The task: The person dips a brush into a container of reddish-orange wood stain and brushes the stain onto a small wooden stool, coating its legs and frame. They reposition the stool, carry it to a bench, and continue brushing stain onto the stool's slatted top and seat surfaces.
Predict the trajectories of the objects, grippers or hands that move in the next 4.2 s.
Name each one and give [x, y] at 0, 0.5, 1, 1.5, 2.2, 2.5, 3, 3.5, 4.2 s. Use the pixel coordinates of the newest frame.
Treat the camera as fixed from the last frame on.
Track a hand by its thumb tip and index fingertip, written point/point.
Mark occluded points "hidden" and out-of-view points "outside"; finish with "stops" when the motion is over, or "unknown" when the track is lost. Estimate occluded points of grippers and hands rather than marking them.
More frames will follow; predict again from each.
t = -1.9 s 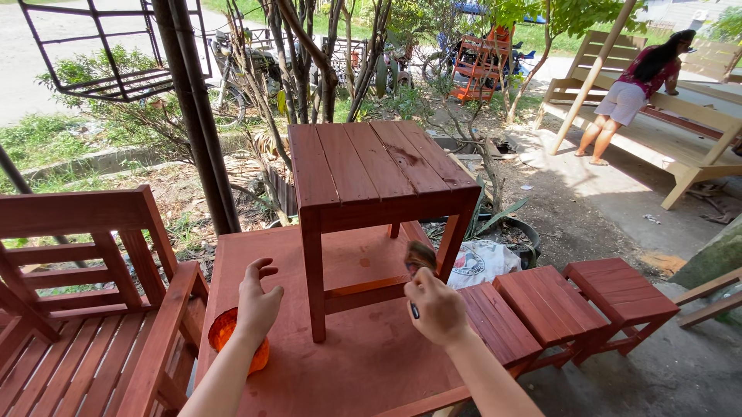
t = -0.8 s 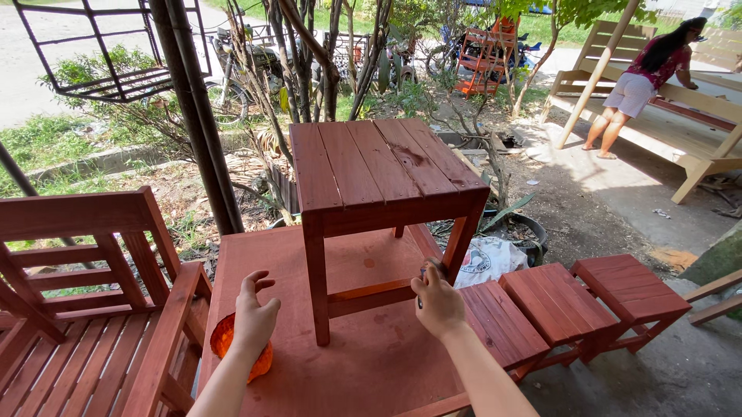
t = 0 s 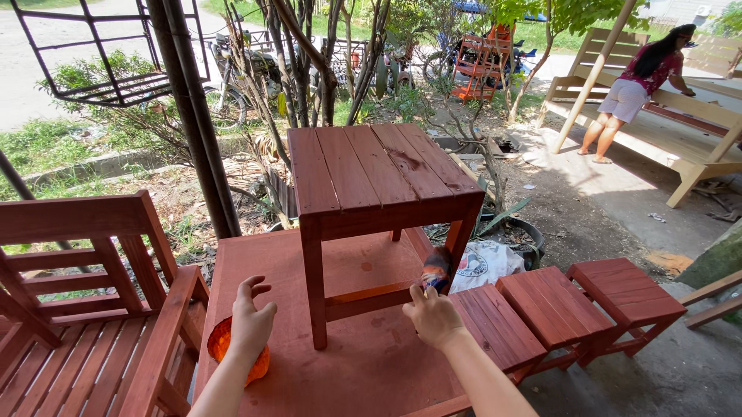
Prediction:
paintbrush with yellow handle: [432, 278] [430, 277] [440, 265] [400, 296] [428, 313] [445, 313] [323, 354] [400, 310] [370, 324]
left hand: [271, 307]/[262, 279] [269, 311]/[260, 283] [273, 312]/[263, 283] [266, 314]/[257, 284] [275, 313]/[267, 283] [270, 324]/[263, 295] [252, 334]/[247, 306] [267, 329]/[263, 304] [302, 321]/[299, 300]
right hand: [420, 319]/[415, 312] [425, 296]/[425, 291] [426, 300]/[426, 300] [391, 317]/[391, 313] [433, 317]/[435, 319] [448, 321]/[448, 322] [332, 365]/[335, 363] [417, 334]/[423, 320] [398, 341]/[392, 326]

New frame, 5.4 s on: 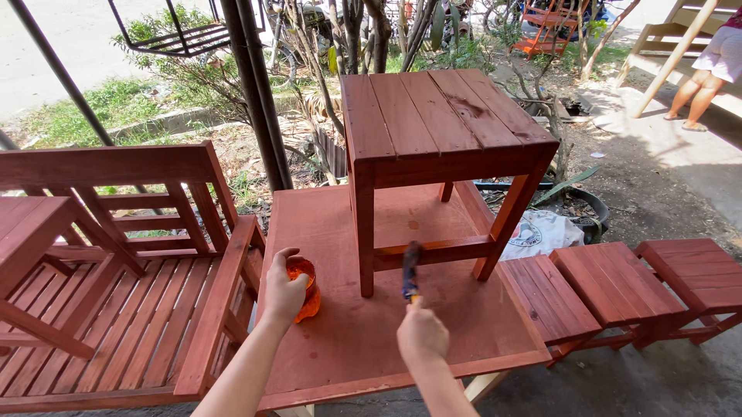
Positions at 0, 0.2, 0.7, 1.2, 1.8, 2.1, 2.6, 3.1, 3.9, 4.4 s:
paintbrush with yellow handle: [410, 279] [380, 288] [478, 276] [507, 269] [378, 215] [470, 197] [473, 194] [475, 189] [443, 188] [469, 185]
small red-stained wooden stool: [439, 173] [439, 173] [439, 173] [431, 164] [417, 138] [421, 133] [417, 132] [407, 135] [411, 126] [412, 125]
left hand: [302, 274]/[296, 249] [295, 277]/[291, 252] [354, 226]/[355, 217] [356, 214]/[349, 207] [341, 130]/[348, 150] [343, 125]/[351, 145] [341, 122]/[346, 136] [338, 121]/[345, 134] [340, 109]/[345, 125] [340, 107]/[346, 122]
right hand: [408, 306]/[417, 310] [388, 313]/[398, 318] [495, 293]/[505, 298] [507, 288]/[516, 298] [395, 233]/[403, 241] [488, 209]/[499, 215] [464, 220]/[479, 213] [476, 206]/[487, 199] [457, 199]/[460, 206] [471, 213]/[481, 203]

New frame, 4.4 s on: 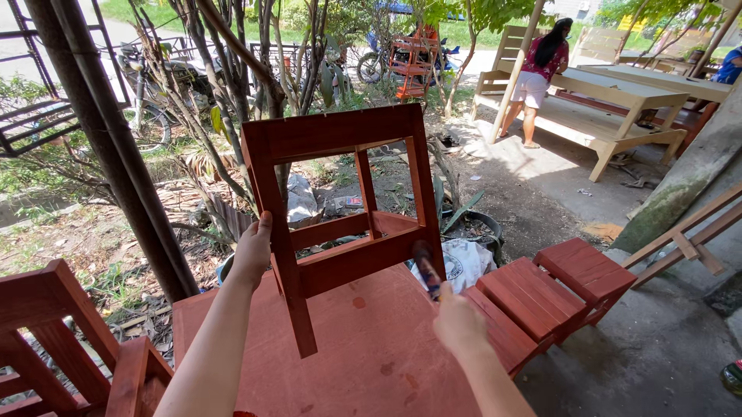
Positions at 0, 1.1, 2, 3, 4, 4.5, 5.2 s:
paintbrush with yellow handle: [430, 276] [395, 293] [385, 277] [313, 346] [318, 309] [332, 319] [330, 315]
left hand: [266, 212]/[271, 222] [268, 211]/[274, 228] [273, 216]/[275, 225] [282, 214]/[282, 226] [279, 213]/[285, 233] stops
right hand: [441, 307]/[448, 293] [420, 316]/[428, 307] [406, 286]/[411, 291] [334, 363]/[350, 365] [338, 340]/[338, 323] [358, 352]/[358, 331] [353, 352]/[352, 329]

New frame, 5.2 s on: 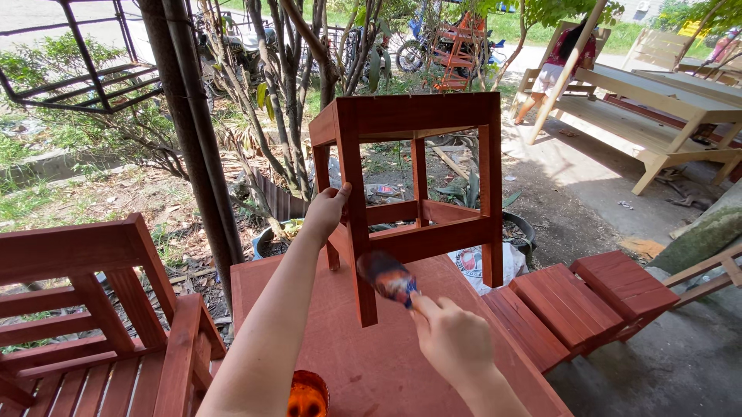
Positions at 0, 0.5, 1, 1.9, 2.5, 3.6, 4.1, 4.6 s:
paintbrush with yellow handle: [395, 284] [397, 363] [388, 339] [497, 253] [539, 146] [496, 340] [438, 339] [397, 393]
small red-stained wooden stool: [407, 190] [408, 190] [408, 189] [417, 192] [435, 204] [449, 231] [459, 248] [459, 248]
left hand: [348, 183]/[347, 201] [348, 184]/[345, 201] [346, 184]/[340, 199] [346, 187]/[337, 197] [352, 204]/[344, 212] [367, 283]/[362, 282] [353, 325]/[339, 301] [256, 393]/[245, 372]
right hand: [416, 320]/[415, 299] [416, 380]/[411, 360] [403, 371]/[401, 351] [516, 265]/[516, 265] [544, 166]/[550, 156] [522, 368]/[522, 349] [459, 385]/[461, 364] outside/[412, 408]

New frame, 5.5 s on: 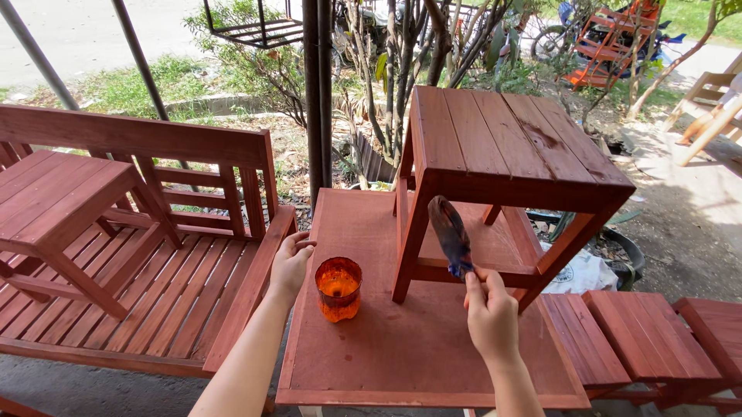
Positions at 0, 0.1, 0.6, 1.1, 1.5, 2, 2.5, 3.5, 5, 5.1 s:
paintbrush with yellow handle: [456, 249] [450, 245] [431, 279] [432, 279] [441, 268] [443, 283] [450, 219] [411, 299] [402, 316] [409, 312]
left hand: [311, 245]/[309, 232] [308, 247]/[307, 235] [310, 248]/[309, 236] [316, 237]/[315, 225] [314, 241]/[313, 229] [316, 241]/[315, 230] [319, 241]/[318, 228] [309, 262]/[310, 250] [308, 257]/[310, 246] [306, 253]/[308, 243]
right hand: [470, 271]/[467, 267] [464, 274]/[463, 271] [448, 303]/[451, 299] [444, 300]/[448, 294] [456, 289]/[458, 284] [458, 298]/[458, 291] [453, 251]/[458, 241] [417, 315]/[420, 310] [412, 330]/[415, 326] [415, 321]/[418, 317]

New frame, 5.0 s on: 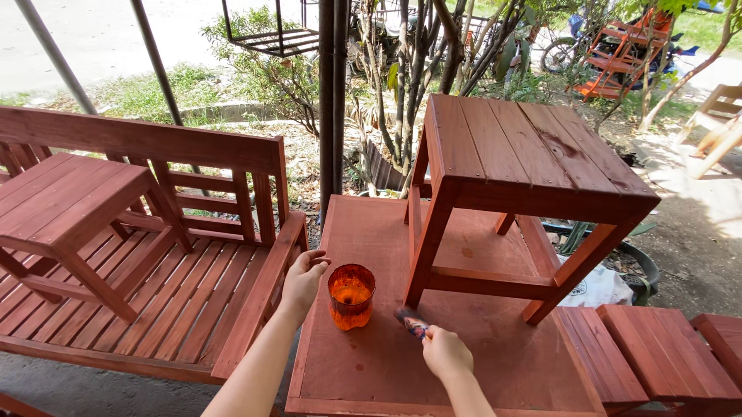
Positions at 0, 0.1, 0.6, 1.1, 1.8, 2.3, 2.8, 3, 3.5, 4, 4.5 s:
paintbrush with yellow handle: [415, 326] [424, 321] [473, 222] [478, 279] [514, 290] [565, 319] [437, 310] [404, 324] [524, 318] [595, 339] [436, 314]
left hand: [323, 263]/[325, 252] [321, 259]/[323, 248] [328, 243]/[330, 230] [332, 255]/[334, 243] [344, 248]/[345, 237] [347, 249]/[349, 238] [320, 260]/[323, 250] [320, 257]/[322, 246] [347, 254]/[349, 244] [346, 255]/[347, 245] [319, 255]/[321, 245]
right hand: [426, 340]/[428, 336] [430, 331]/[432, 327] [485, 248]/[491, 238] [484, 300]/[488, 286] [531, 313]/[528, 298] [569, 335]/[571, 331] [435, 324]/[433, 325] [415, 340]/[411, 337] [540, 330]/[538, 327] [596, 349]/[598, 352] [441, 326]/[440, 328]

